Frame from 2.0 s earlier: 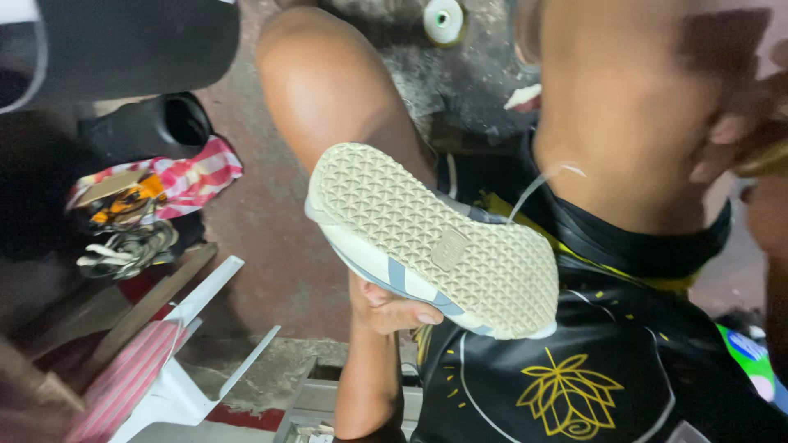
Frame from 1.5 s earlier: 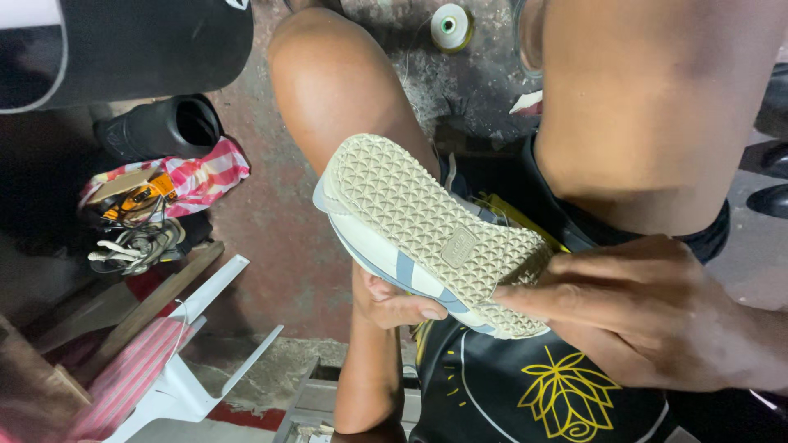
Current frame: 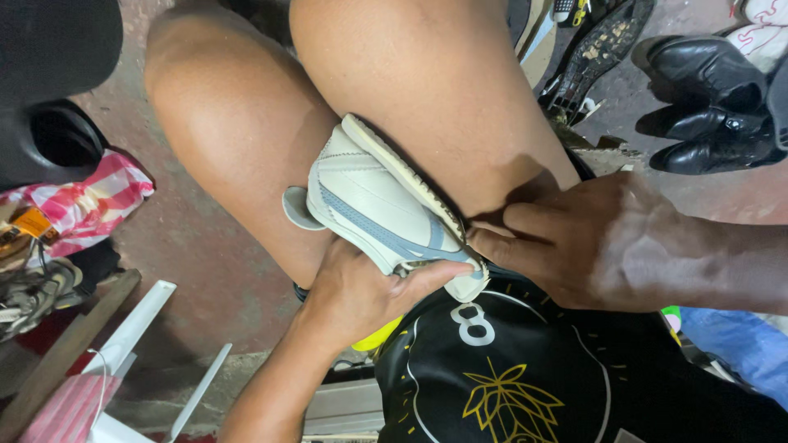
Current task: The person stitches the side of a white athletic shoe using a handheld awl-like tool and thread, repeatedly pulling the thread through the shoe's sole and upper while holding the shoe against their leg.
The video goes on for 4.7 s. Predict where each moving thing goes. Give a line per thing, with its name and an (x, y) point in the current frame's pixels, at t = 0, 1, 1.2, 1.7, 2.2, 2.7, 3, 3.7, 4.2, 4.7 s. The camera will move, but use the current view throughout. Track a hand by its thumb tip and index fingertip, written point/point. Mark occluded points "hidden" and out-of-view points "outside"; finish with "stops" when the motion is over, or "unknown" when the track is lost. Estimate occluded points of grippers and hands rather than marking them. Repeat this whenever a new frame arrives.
white sneaker with blue-gray stripes: (387, 207) (400, 206) (399, 215) (397, 213) (405, 192) (431, 173) (456, 165) (436, 187) (405, 204) (395, 211)
white stitching thread: hidden hidden hidden (340, 257) (314, 220) hidden hidden hidden hidden hidden
left hand: (464, 277)/(433, 248) (444, 285)/(441, 253) (437, 294)/(438, 265) (285, 267)/(304, 276) (256, 217)/(245, 233) (394, 261)/(371, 254) (350, 270)/(353, 246) (403, 244)/(402, 232) (418, 237)/(428, 224) (421, 255)/(418, 230)
right hand: (534, 255)/(473, 233) (532, 231)/(488, 222) (544, 234)/(490, 230) (465, 282)/(454, 256) (459, 323)/(425, 305) (478, 315)/(443, 307) (493, 314)/(458, 304) (473, 328)/(452, 321) (540, 239)/(509, 207) (523, 248)/(491, 224)

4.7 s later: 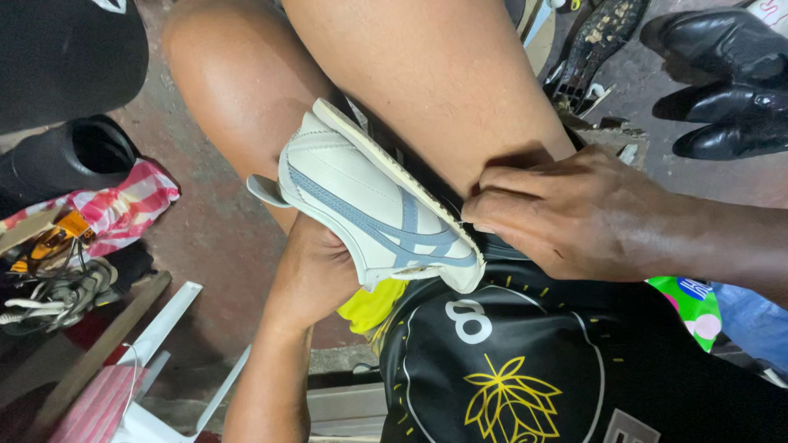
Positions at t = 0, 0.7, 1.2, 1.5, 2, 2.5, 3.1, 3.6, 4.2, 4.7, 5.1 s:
white sneaker with blue-gray stripes: (376, 201) (379, 195) (399, 196) (383, 188) (353, 174) (329, 227) (330, 229) (333, 231) (327, 229) (336, 209) (343, 256)
brass-handled stitching awl: hidden hidden hidden hidden hidden hidden (485, 280) hidden hidden (444, 250) (454, 245)
white stitching thread: hidden hidden (515, 183) (503, 215) (472, 215) (356, 301) (389, 298) (417, 296) (408, 298) (436, 249) (446, 253)
left hand: (403, 244)/(400, 219) (411, 251)/(416, 227) (387, 236)/(377, 221) (507, 265)/(500, 240) (470, 234)/(464, 218) (321, 310)/(299, 285) (369, 311)/(371, 284) (437, 308)/(354, 229) (429, 293)/(319, 211) (251, 260)/(254, 259) (348, 298)/(335, 262)
right hand: (510, 234)/(476, 212) (493, 234)/(477, 210) (557, 170)/(616, 148) (546, 229)/(579, 195) (496, 270)/(497, 230) (435, 273)/(403, 258) (471, 302)/(465, 298) (428, 222)/(428, 202) (459, 284)/(409, 232) (431, 321)/(393, 222) (425, 306)/(397, 234)

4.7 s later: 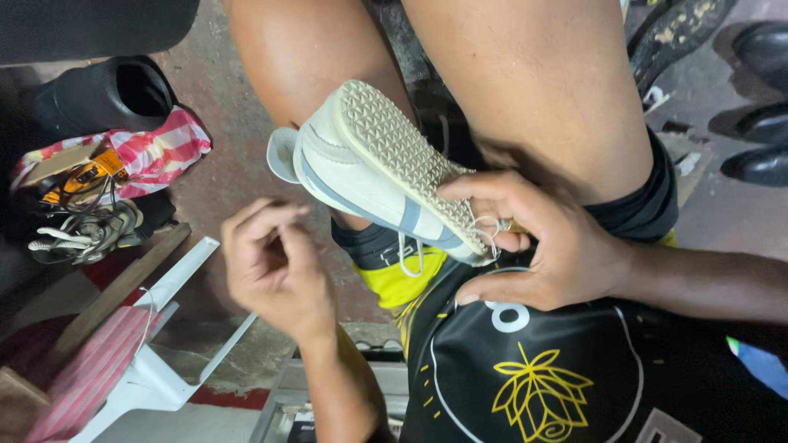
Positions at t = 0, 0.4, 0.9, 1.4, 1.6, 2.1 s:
white sneaker with blue-gray stripes: (384, 175) (382, 225) (379, 256) (376, 245) (373, 236) (378, 233)
brass-handled stitching awl: (508, 226) (509, 228) (505, 218) (493, 208) stops
white stitching thread: (483, 230) (490, 235) (489, 230) (474, 217) (469, 216) (477, 217)
left hand: (290, 216)/(294, 215) (378, 269)/(370, 231) (402, 297)/(398, 257) (407, 279)/(399, 245) (375, 268)/(360, 244) (305, 261)/(296, 264)
right hand: (465, 303)/(442, 196) (460, 287)/(443, 210) (466, 280)/(436, 215) (456, 274)/(424, 214) (454, 262)/(427, 208) (461, 272)/(434, 209)

